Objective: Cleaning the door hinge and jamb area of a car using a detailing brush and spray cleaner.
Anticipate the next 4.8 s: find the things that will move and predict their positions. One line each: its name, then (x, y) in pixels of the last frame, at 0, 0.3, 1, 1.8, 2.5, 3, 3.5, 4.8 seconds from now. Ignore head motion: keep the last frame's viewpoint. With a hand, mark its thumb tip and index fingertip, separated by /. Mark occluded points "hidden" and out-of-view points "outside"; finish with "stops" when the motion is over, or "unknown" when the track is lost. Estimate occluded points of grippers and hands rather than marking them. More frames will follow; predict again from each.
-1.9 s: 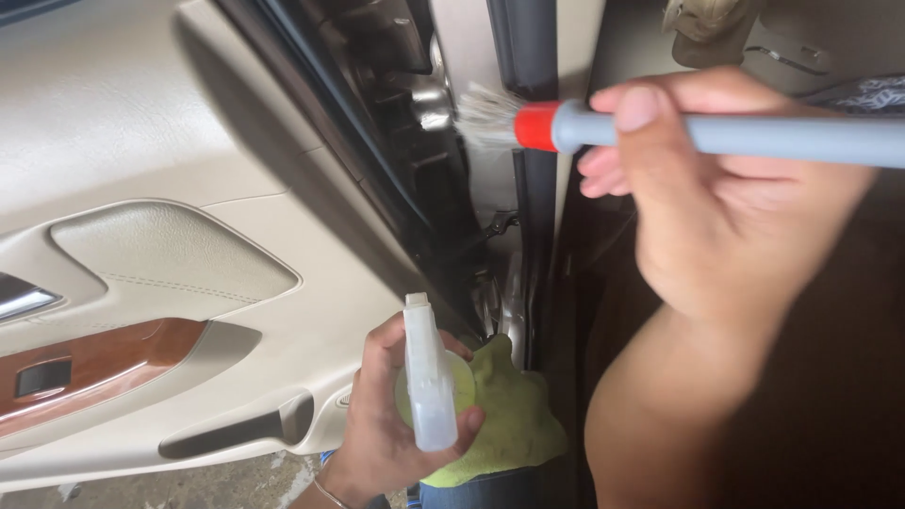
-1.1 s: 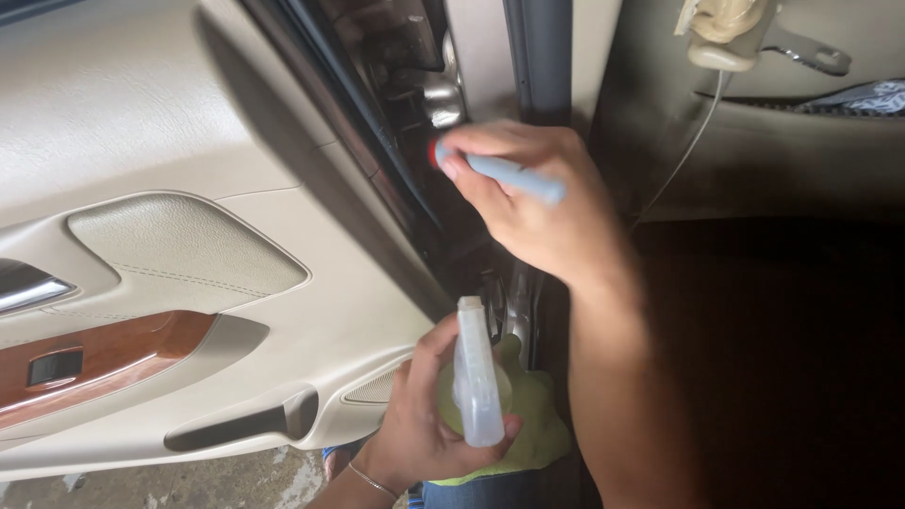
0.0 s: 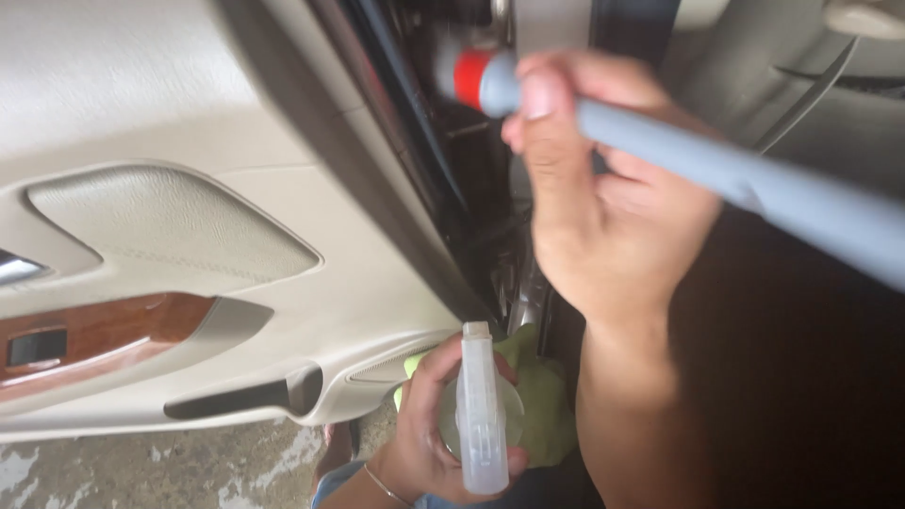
gray detailing brush with red collar: (651, 143) (662, 131) (718, 131) (865, 98) (630, 159) (547, 144) (583, 111) (524, 77)
translucent spray bottle: (481, 414) (474, 413) (469, 407) (514, 304) (451, 371) (461, 380) (451, 370) (443, 383)
left hand: (519, 458)/(479, 337) (517, 457)/(476, 339) (510, 468)/(460, 343) (571, 323)/(527, 237) (492, 406)/(485, 311) (500, 416)/(492, 326) (470, 396)/(487, 330) (461, 412)/(479, 339)
right hand: (525, 84)/(522, 65) (566, 88)/(556, 85) (604, 104)/(590, 98) (778, 118)/(737, 103) (518, 112)/(500, 82) (512, 112)/(503, 62) (560, 93)/(545, 32) (472, 64)/outside

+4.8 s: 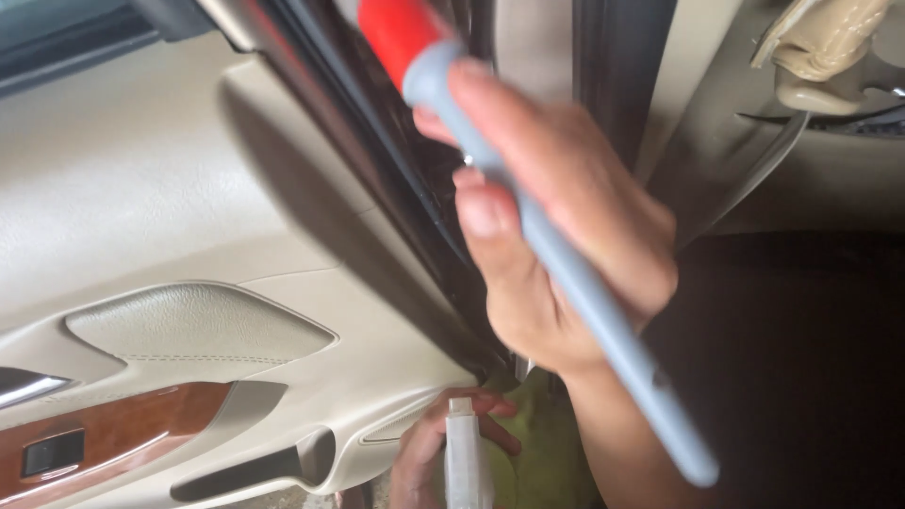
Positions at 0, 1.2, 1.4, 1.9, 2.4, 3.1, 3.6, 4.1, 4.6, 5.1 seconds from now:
gray detailing brush with red collar: (523, 205) (477, 223) (662, 230) (771, 205) (504, 180) (643, 216) (559, 205) (562, 214) (583, 221) (532, 215)
translucent spray bottle: (465, 461) (468, 477) (479, 474) (514, 242) (481, 480) (466, 474) (483, 487) (460, 468) (448, 463) (444, 456)
left hand: (488, 494)/(495, 408) outside/(491, 413) outside/(474, 396) (552, 292)/(458, 165) outside/(497, 386) outside/(494, 410) outside/(505, 428) (487, 460)/(497, 438) (504, 458)/(518, 477) (495, 446)/(514, 475)
right hand: (476, 199)/(485, 95) (450, 206)/(458, 136) (576, 178)/(572, 133) (797, 217)/(769, 134) (453, 176)/(445, 63) (550, 172)/(556, 120) (510, 192)/(502, 133) (515, 176)/(521, 140) (533, 187)/(523, 132) (491, 185)/(497, 142)

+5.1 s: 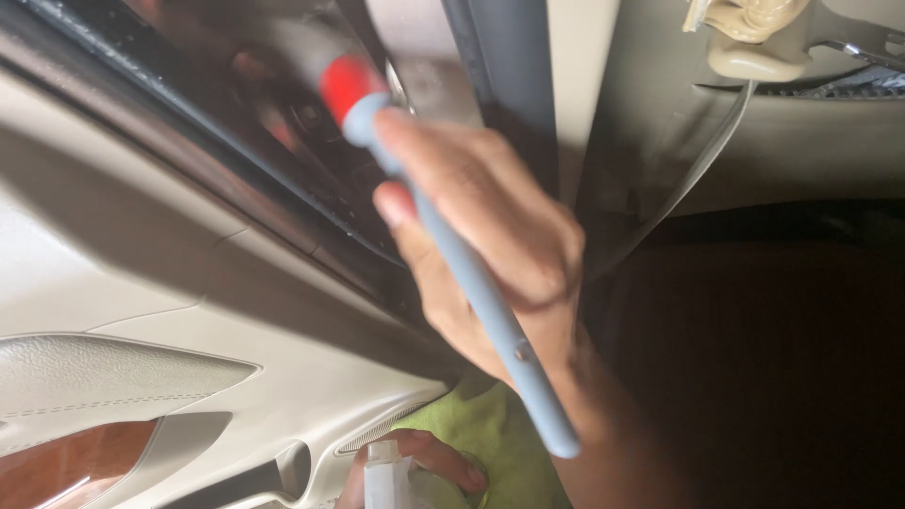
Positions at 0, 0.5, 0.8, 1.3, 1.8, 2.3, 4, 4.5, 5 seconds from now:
gray detailing brush with red collar: (436, 226) (423, 250) (439, 246) (448, 245) (558, 201) (582, 199) (624, 238) (517, 248) (597, 254)
left hand: (446, 467)/(474, 492) (426, 487)/(446, 462) (409, 485)/(426, 439) (406, 504)/(443, 455) outside/(436, 446) outside/(462, 486) unknown
right hand: (387, 195)/(379, 146) (386, 223)/(379, 163) (390, 207)/(380, 154) (397, 206)/(397, 155) (473, 164)/(486, 83) (460, 202)/(453, 152) (522, 279)/(504, 236) (464, 249)/(431, 197) (496, 242)/(471, 182)

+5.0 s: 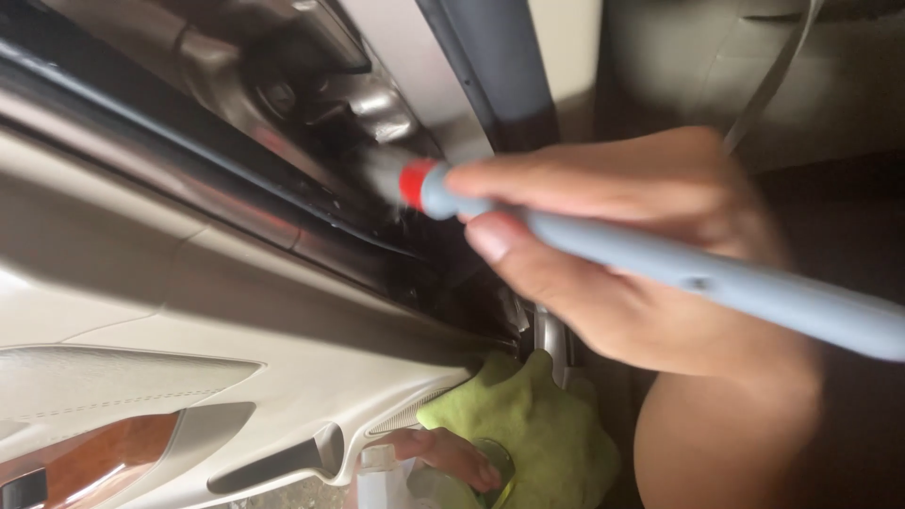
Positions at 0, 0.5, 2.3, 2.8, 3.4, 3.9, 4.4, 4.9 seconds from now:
gray detailing brush with red collar: (608, 245) (601, 208) (158, 325) (166, 361) (441, 361) (539, 370) (597, 286) (584, 246)
translucent spray bottle: (400, 482) (408, 497) hidden hidden outside outside outside (397, 500)
left hand: (398, 463)/(458, 468) outside/(458, 456) unknown
right hand: (483, 235)/(452, 164) (599, 248)/(554, 105) (199, 339)/(85, 374) (187, 370)/(102, 390) (394, 346)/(392, 342) (444, 344)/(410, 306) (442, 301)/(428, 280) (439, 236)/(418, 200)

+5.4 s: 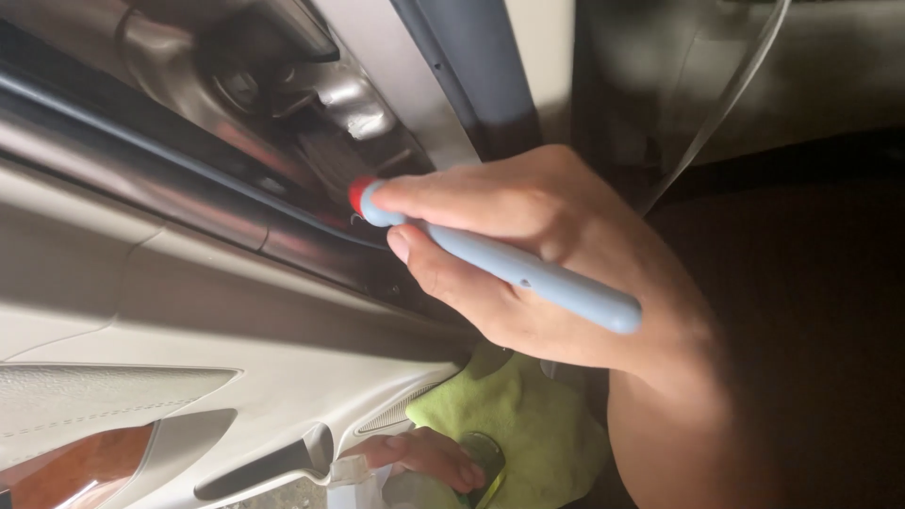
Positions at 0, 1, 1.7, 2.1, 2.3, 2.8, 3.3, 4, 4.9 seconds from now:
gray detailing brush with red collar: (467, 247) (396, 271) (443, 283) (431, 313) (421, 260) (392, 247) (676, 268) (727, 250) (485, 338)
translucent spray bottle: (385, 489) (389, 471) (399, 462) (391, 474) (401, 472) (404, 478) (446, 471) (426, 285) (428, 469)
left hand: (359, 462)/(385, 461) (422, 468)/(468, 472) (431, 447)/(477, 469) (419, 469)/(469, 473) (402, 476)/(445, 449) (403, 498)/(437, 427) outside/(453, 369) (503, 295)/(413, 203) outside/(445, 386)
right hand: (406, 232)/(374, 186) (376, 257)/(349, 212) (420, 272)/(413, 231) (413, 307)/(396, 258) (394, 231)/(370, 195) (373, 234)/(352, 191) (587, 231)/(545, 199) (715, 228)/(642, 161) (440, 294)/(428, 262)

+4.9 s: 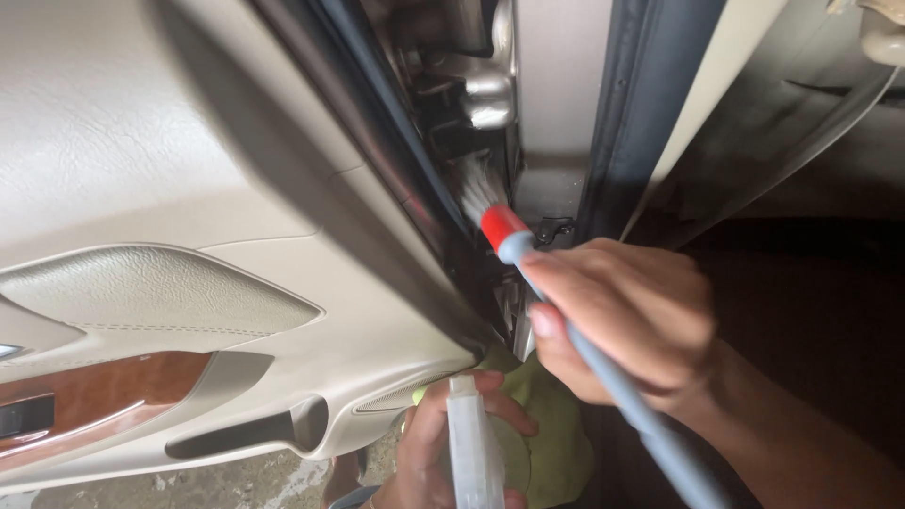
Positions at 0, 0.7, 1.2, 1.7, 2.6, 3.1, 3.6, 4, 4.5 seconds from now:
gray detailing brush with red collar: (580, 332) (532, 265) (532, 248) (532, 241) (494, 265) (508, 246) (531, 249) (608, 312) (504, 233)
left hand: (520, 505)/(498, 376) (491, 474)/(500, 394) (527, 490)/(503, 390) outside/(503, 385) (525, 508)/(499, 390) (495, 499)/(502, 387) (500, 486)/(508, 392) (515, 486)/(498, 396) outside/(511, 385)
right hand: (544, 287)/(532, 257) (508, 243)/(501, 212) (505, 244)/(497, 203) (510, 226)/(502, 201) (477, 236)/(481, 196) (489, 230)/(488, 193) (511, 242)/(507, 192) (561, 258)/(549, 222) (475, 218)/(486, 170)

